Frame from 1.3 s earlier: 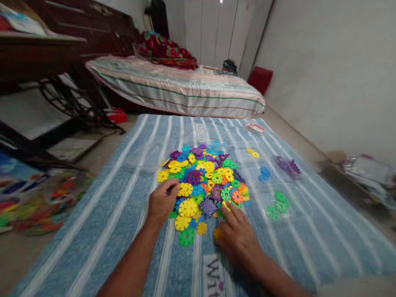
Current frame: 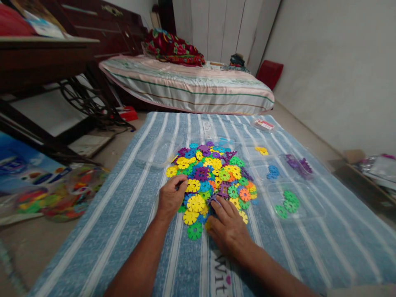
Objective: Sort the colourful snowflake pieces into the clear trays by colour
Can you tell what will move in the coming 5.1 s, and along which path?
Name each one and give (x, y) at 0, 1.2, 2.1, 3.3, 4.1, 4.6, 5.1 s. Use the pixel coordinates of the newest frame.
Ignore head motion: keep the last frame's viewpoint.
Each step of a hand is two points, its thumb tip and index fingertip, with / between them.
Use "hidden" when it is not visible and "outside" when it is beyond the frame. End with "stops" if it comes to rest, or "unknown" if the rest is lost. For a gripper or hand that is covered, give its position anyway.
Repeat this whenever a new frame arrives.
purple snowflake piece: (214, 200) (214, 200) (214, 200) (217, 206) (265, 175) (293, 157) (311, 163)
right hand: (210, 227)/(209, 221) (193, 211)/(198, 199) (231, 205)/(229, 207) (215, 215)/(219, 201) (234, 190)/(230, 191) (293, 159)/(293, 161) (219, 200)/(220, 190)

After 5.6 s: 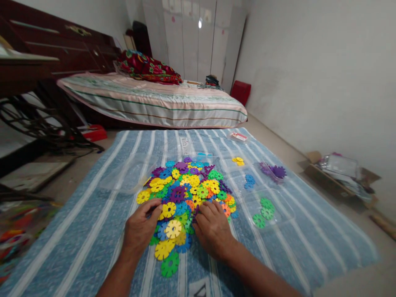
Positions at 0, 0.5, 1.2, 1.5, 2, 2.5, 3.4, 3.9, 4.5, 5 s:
orange snowflake piece: (226, 210) (226, 210) (226, 210) (224, 209) (223, 209) (221, 208) (224, 215) (177, 149) (180, 150) (180, 150)
right hand: (194, 224)/(195, 221) (200, 222)/(198, 227) (261, 173)/(261, 174) (225, 215)/(223, 217) (225, 217)/(221, 215) (227, 201)/(225, 206) (229, 215)/(230, 216) (181, 145)/(184, 143) (202, 192)/(204, 189) (201, 213)/(200, 205)

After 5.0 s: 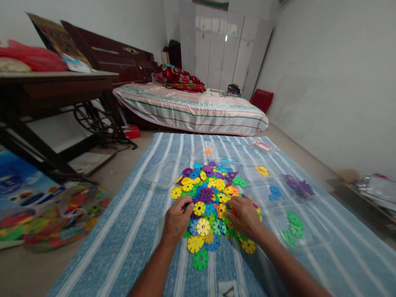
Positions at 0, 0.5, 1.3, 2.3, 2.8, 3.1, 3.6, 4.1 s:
lime green snowflake piece: hidden hidden (236, 224) (229, 221) (203, 200) (170, 167) (173, 168) (177, 170)
left hand: (191, 204)/(193, 202) (191, 204)/(193, 202) (191, 204)/(193, 202) (192, 206)/(192, 205) (199, 200)/(199, 203) (171, 165)/(168, 166) (174, 170)/(169, 168) (179, 173)/(175, 171)
right hand: (227, 213)/(226, 206) (232, 228)/(230, 219) (231, 229)/(233, 233) (232, 215)/(235, 221) (227, 210)/(224, 209) (232, 210)/(230, 211) (234, 208)/(232, 211) (235, 207)/(234, 215)

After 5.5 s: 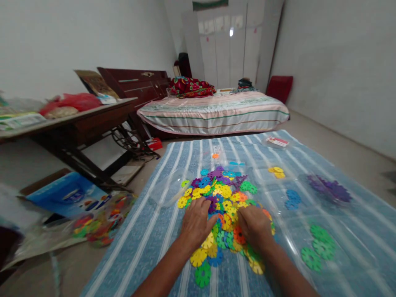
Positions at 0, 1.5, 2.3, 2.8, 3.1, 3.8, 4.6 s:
purple snowflake piece: hidden hidden (200, 212) (196, 219) (208, 216) (247, 202) (323, 181)
left hand: (215, 216)/(211, 206) (215, 190)/(214, 193) (189, 222)/(190, 217) (193, 224)/(195, 218) (195, 223)/(195, 218) stops
right hand: (240, 213)/(241, 222) (238, 211)/(236, 219) (206, 214)/(207, 212) (201, 221)/(202, 220) (210, 220)/(207, 218) (252, 205)/(255, 201) (312, 189)/(309, 190)

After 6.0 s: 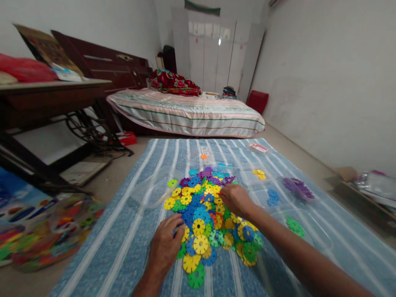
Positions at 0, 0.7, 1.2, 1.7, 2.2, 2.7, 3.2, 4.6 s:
right hand: (220, 193)/(223, 197) (208, 169)/(206, 169) (188, 172)/(190, 167) (190, 168)/(192, 163) (209, 168)/(206, 167) (197, 165)/(197, 165) (199, 168)/(197, 168) (234, 254)/(234, 262)

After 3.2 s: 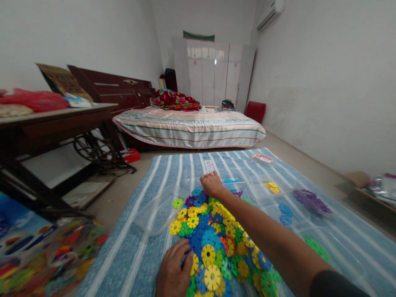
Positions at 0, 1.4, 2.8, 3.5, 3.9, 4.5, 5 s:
clear plastic tray: (233, 182) (233, 182) (232, 184) (229, 174) (229, 174) (230, 178) (230, 180)
left hand: (190, 252)/(191, 248) (192, 251)/(192, 248) (190, 252)/(191, 249) (230, 204)/(230, 202) (238, 189)/(228, 185) (243, 199)/(236, 194) (246, 211)/(239, 205)
right hand: (206, 185)/(203, 184) (254, 287)/outside (239, 186)/(236, 184) (237, 172)/(235, 172) (235, 172)/(233, 172) (234, 181)/(232, 180) (233, 184)/(231, 185)

